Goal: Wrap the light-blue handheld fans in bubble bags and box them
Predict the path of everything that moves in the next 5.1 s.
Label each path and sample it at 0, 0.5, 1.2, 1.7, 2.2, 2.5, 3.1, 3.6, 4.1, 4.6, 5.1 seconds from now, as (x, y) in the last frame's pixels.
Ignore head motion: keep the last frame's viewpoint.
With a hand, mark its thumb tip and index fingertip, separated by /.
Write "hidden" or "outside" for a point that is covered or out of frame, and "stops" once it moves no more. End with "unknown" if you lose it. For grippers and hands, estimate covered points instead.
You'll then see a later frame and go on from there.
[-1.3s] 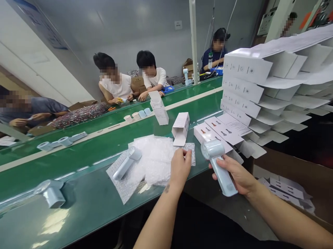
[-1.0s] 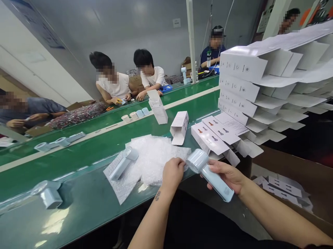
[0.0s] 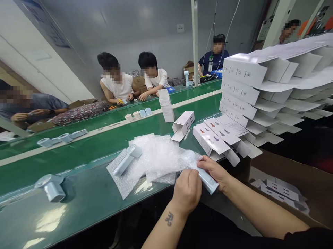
light-blue handheld fan: (203, 174) (191, 140) (155, 129) (139, 104) (147, 116) (163, 113) hidden hidden hidden hidden hidden
bubble bag: (186, 159) (183, 139) (152, 128) (138, 108) (148, 117) (163, 111) (141, 103) hidden hidden hidden hidden
white fan box: (183, 125) (183, 125) (183, 125) (165, 115) (163, 127) (165, 126) (143, 111) (140, 114) stops
light-blue handheld fan: (52, 187) (52, 187) (52, 187) (52, 187) (52, 187) (52, 187) (52, 187) (52, 187) (45, 189) (112, 165) (167, 162)
bubble bag: hidden hidden hidden hidden hidden hidden (162, 161) (148, 149) (150, 154) stops
left hand: (187, 170)/(191, 171) (176, 137)/(177, 136) (148, 122)/(146, 125) (131, 113)/(129, 113) (140, 109)/(146, 108) (159, 109)/(158, 102) (179, 173)/(180, 167) (147, 145)/(141, 151) (72, 176)/(69, 178) (99, 180)/(104, 181) (172, 178)/(165, 169)
right hand: (196, 162)/(198, 160) (188, 138)/(189, 139) (161, 110)/(162, 110) (161, 105)/(161, 104) (157, 117)/(156, 116) (167, 112)/(166, 112) (146, 101)/(146, 102) (140, 109)/(145, 112) (164, 148)/(169, 144) (159, 141)/(160, 138) (162, 145)/(162, 140)

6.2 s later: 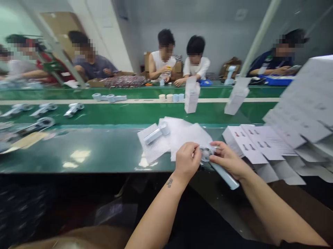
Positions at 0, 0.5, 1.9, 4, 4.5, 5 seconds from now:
light-blue handheld fan: (219, 166) (224, 156) (233, 115) (249, 120) hidden hidden
bubble bag: (197, 138) (205, 125) (220, 115) (234, 119) (218, 108) hidden
white fan box: (240, 142) (240, 142) hidden (211, 138) (210, 117) (176, 101)
left hand: (196, 149)/(201, 149) (206, 142)/(209, 144) (223, 100)/(217, 91) (244, 118)/(237, 106) (167, 110)/(163, 114) (155, 142)/(155, 142)
right hand: (211, 158)/(212, 145) (220, 144)/(222, 140) (219, 83)/(221, 89) (223, 134)/(232, 121) (213, 120)/(230, 100) (175, 103)/(181, 90)

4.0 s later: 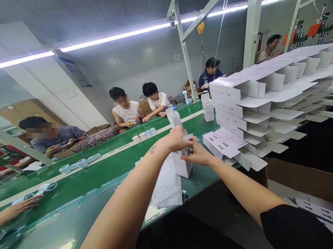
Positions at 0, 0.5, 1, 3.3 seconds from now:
bubble bag: (184, 142) (172, 136) hidden hidden
white fan box: (182, 163) (173, 143) (147, 138) hidden
left hand: (186, 141)/(181, 132) (120, 166)/(122, 169) (129, 198)/(130, 198) unknown
right hand: (181, 158)/(185, 143) (171, 149)/(178, 126) (144, 142)/(145, 129) outside

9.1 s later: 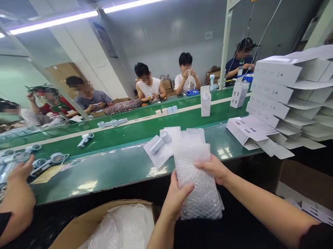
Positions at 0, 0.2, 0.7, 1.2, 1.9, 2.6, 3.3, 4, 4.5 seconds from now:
light-blue handheld fan: (160, 142) (160, 142) (160, 136) (168, 133) (168, 138) stops
stack of bubble bags: (197, 180) (194, 157) (185, 144) (181, 142) (183, 140) stops
bubble bag: hidden hidden hidden (158, 158) (151, 163) (161, 177) (196, 152) (213, 133) (214, 147)
light-blue handheld fan: hidden hidden hidden hidden hidden (142, 152) (171, 160) (225, 151) (241, 181)
left hand: (188, 182)/(180, 166) (196, 157)/(190, 152) (160, 145)/(156, 144) (167, 142)/(165, 138) (140, 178)/(142, 180) (131, 163)/(135, 166) (174, 185)/(161, 164) (225, 163)/(216, 152) (220, 166)/(218, 164)
right hand: (195, 163)/(193, 153) (197, 146)/(200, 137) (186, 142)/(189, 135) (181, 145)/(183, 136) (171, 170)/(172, 172) (171, 176)/(165, 171) (175, 137)/(176, 136) (230, 139)/(226, 132) (233, 170)/(227, 159)

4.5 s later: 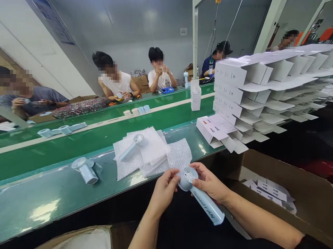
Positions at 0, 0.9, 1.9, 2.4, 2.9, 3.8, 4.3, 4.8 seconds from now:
bubble bag: (180, 155) (180, 152) (180, 168) (180, 180) (199, 188) (201, 211) (197, 196) (159, 128)
light-blue handheld fan: (200, 194) (202, 191) (205, 203) (209, 210) (209, 215) (200, 214) (199, 197) (171, 126)
white fan box: (207, 130) (207, 130) (207, 130) (207, 130) (207, 130) (207, 130) (207, 130) (200, 126)
left hand: (183, 178)/(182, 173) (172, 179)/(176, 174) (195, 190)/(190, 180) (203, 204)/(207, 203) (205, 202)/(210, 204) (194, 214)/(194, 221) (195, 195)/(194, 189) (154, 132)/(147, 125)
right hand: (193, 182)/(190, 168) (197, 173)/(195, 170) (197, 193)/(204, 187) (204, 194)/(209, 197) (221, 212)/(223, 215) (207, 215)/(212, 209) (220, 149)/(226, 148) (200, 116)/(198, 118)

